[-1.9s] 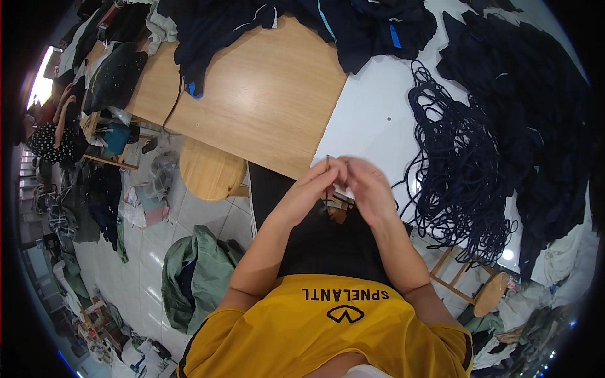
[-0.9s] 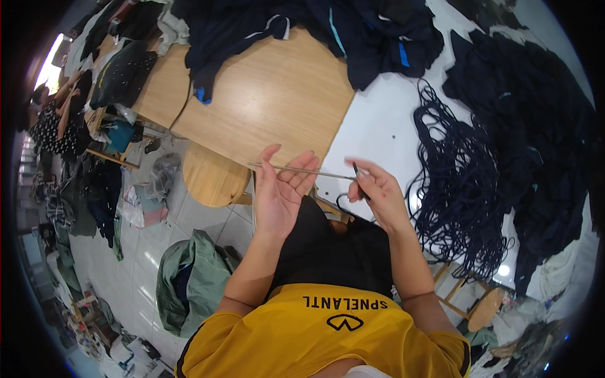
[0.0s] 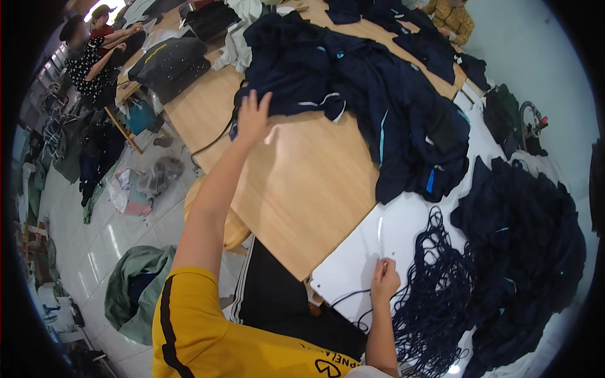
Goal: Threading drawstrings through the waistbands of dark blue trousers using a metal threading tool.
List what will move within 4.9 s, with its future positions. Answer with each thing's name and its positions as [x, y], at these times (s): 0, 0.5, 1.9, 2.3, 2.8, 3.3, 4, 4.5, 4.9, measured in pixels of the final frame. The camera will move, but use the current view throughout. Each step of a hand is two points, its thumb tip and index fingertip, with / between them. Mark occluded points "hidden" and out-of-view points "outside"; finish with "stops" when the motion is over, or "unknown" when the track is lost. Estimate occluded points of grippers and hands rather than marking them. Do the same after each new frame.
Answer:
metal threading tool: [381, 238] [390, 238] [418, 277] [425, 252] [446, 315] [404, 266] [455, 258] [444, 277] [365, 302]
navy drawstring: [350, 296] [353, 293] [358, 319] [369, 319] [360, 322] [343, 314] [383, 336] [378, 329] [373, 341]
navy trousers with turquoise trim: hidden [311, 123] [341, 243] [342, 245] [339, 236] [346, 254] [360, 281] [344, 274] [347, 271]
left hand: [274, 124]/[271, 95] [320, 186]/[322, 167] [318, 269]/[330, 250] [314, 253]/[314, 239] [361, 292]/[371, 300] [378, 244]/[392, 233] [336, 311]/[349, 290] [338, 273]/[342, 275] [335, 275]/[341, 274]
right hand: [381, 262]/[383, 263] [387, 259]/[386, 260] [387, 282]/[394, 287] [401, 261]/[401, 266] [422, 324]/[418, 314] [369, 285]/[374, 292] [424, 292]/[429, 289] [425, 293]/[419, 295] [387, 320]/[385, 311]

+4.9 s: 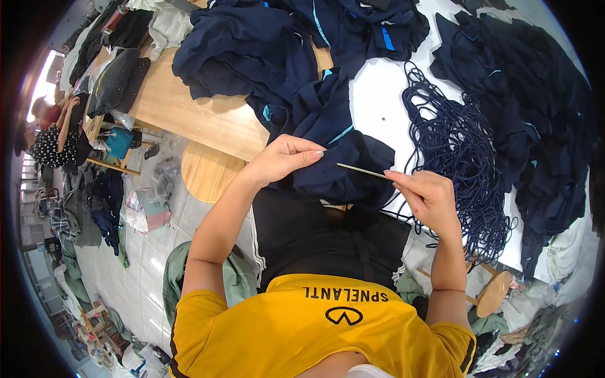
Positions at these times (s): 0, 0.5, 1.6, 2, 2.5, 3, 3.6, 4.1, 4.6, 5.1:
metal threading tool: [364, 171] [368, 195] hidden hidden hidden hidden hidden hidden hidden hidden
navy drawstring: [395, 215] hidden hidden hidden hidden hidden hidden hidden hidden [394, 184]
navy trousers with turquoise trim: [331, 146] [319, 148] [317, 143] [335, 152] [351, 152] [334, 150] [323, 155] [352, 159] [345, 152] [317, 147]
left hand: [319, 154]/[328, 154] [331, 204]/[338, 190] [357, 201]/[355, 193] [319, 173]/[317, 163] [344, 138]/[352, 125] [361, 208]/[345, 206] [263, 141]/[269, 131] [361, 201]/[351, 194] [365, 215]/[357, 205] [248, 101]/[245, 91]
right hand: [400, 185]/[390, 172] [377, 205]/[369, 175] [352, 202]/[363, 139] [410, 166]/[414, 175] [403, 161]/[402, 148] [381, 183]/[390, 181] [387, 203]/[391, 169] [439, 163]/[448, 167] [406, 183]/[418, 171] [379, 217]/[406, 170]

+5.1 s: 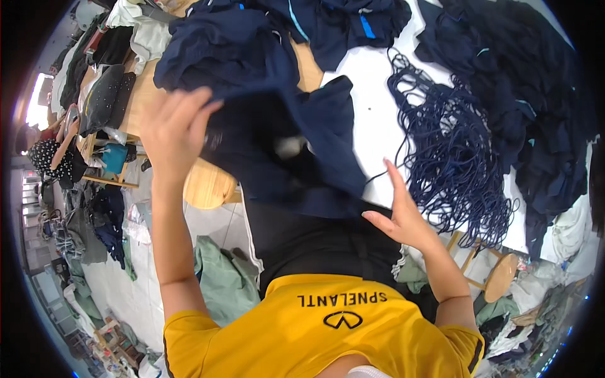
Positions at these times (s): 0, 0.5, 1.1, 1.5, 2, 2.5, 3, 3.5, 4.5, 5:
navy drawstring: [378, 176] [340, 222] hidden hidden hidden hidden hidden hidden hidden hidden
navy trousers with turquoise trim: [293, 146] [323, 151] [305, 152] [320, 158] [330, 154] [323, 165] [315, 152] [339, 168] [322, 164] [324, 168]
left hand: [218, 109]/[213, 100] [346, 193]/[338, 176] [365, 208]/[364, 195] [281, 158]/[275, 150] [356, 179]/[344, 168] [335, 213]/[337, 204] [342, 188]/[333, 186] [341, 163]/[340, 139] [329, 228]/[333, 209] [359, 244]/[331, 239]
right hand: [370, 209]/[393, 159] [405, 186]/[414, 181] [378, 186]/[379, 174] [408, 176]/[414, 130] [418, 164]/[428, 158] [424, 159]/[443, 163] [389, 177]/[390, 117] [379, 176]/[378, 145] [417, 174]/[430, 177] [371, 230]/[357, 129]

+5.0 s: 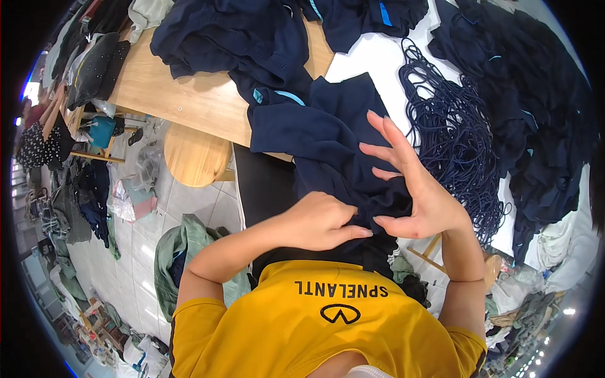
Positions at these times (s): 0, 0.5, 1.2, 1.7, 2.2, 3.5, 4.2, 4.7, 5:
metal threading tool: hidden hidden hidden hidden hidden hidden [360, 155] [154, 108] [109, 173]
navy trousers with turquoise trim: [336, 151] [339, 147] [357, 151] [344, 146] [351, 146] [364, 150] [351, 134] [342, 112] [447, 118]
left hand: [366, 233]/[335, 226] [316, 205]/[294, 203] [361, 212]/[349, 211] [364, 226]/[336, 212] [322, 185]/[317, 179] [354, 183]/[340, 174] [343, 148]/[350, 119] [83, 141]/[96, 115] [86, 175]/[88, 166]
right hand: [384, 220]/[384, 115] [422, 190]/[425, 135] [451, 164]/[468, 170] [405, 182]/[412, 172] [444, 181]/[455, 134] [437, 182]/[449, 135] [404, 175]/[393, 174] [471, 123]/[478, 83] [521, 124]/[533, 110]

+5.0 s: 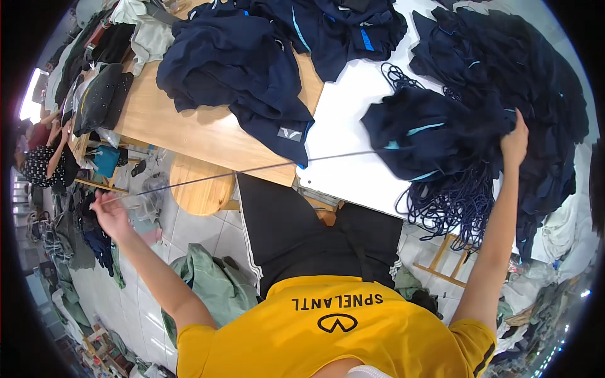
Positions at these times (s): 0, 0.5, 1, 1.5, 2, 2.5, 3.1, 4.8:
metal threading tool: [118, 198] [255, 104] [285, 126] hidden hidden hidden hidden [289, 152]
navy drawstring: [260, 168] [326, 119] [329, 148] hidden hidden hidden hidden hidden
navy trousers with turquoise trim: [435, 132] [351, 160] [343, 165] [318, 130] [353, 132] hidden hidden hidden
left hand: [95, 198]/[98, 189] [200, 104]/[193, 104] [249, 127]/[227, 125] [197, 137]/[187, 104] [311, 190]/[289, 140] [290, 171]/[275, 134] [262, 170]/[275, 160] [238, 149]/[255, 135]
right hand: [505, 125]/[515, 108] [327, 142]/[316, 135] [326, 160]/[319, 163] [424, 123]/[426, 89] [383, 79]/[374, 64] [480, 103]/[478, 98] [289, 205]/[287, 198] [349, 147]/[347, 172]

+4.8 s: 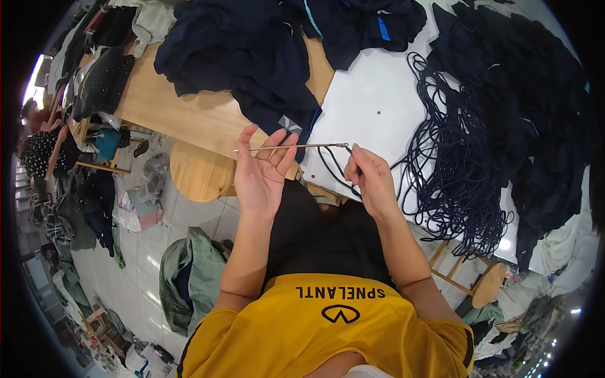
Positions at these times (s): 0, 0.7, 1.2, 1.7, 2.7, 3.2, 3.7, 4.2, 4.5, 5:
metal threading tool: [291, 146] [292, 161] [358, 108] [411, 103] [350, 153] [342, 169] hidden hidden hidden hidden
navy drawstring: [336, 170] [328, 181] [342, 183] [352, 183] [365, 189] [365, 192] [363, 197] [362, 202] [362, 204] [376, 190]
navy trousers with white stripe: [274, 94] [274, 94] [274, 94] [281, 99] [303, 122] [298, 117] [299, 139] [312, 132] [306, 135] [305, 130]
left hand: [236, 142]/[254, 126] [245, 150]/[266, 136] [264, 85]/[272, 70] [282, 78]/[281, 73] [324, 126]/[326, 135] [332, 155]/[319, 160] [365, 198]/[366, 191] [333, 193]/[330, 184] [328, 201]/[326, 192] [264, 147]/[263, 142]
right hand: [357, 145]/[353, 171] [351, 150]/[336, 158] [359, 129]/[351, 131] [374, 127]/[384, 127] [381, 169]/[377, 153] [374, 179]/[368, 171] [348, 203]/[335, 156] [383, 189]/[399, 189] [356, 179]/[354, 162] [404, 207]/[413, 169]

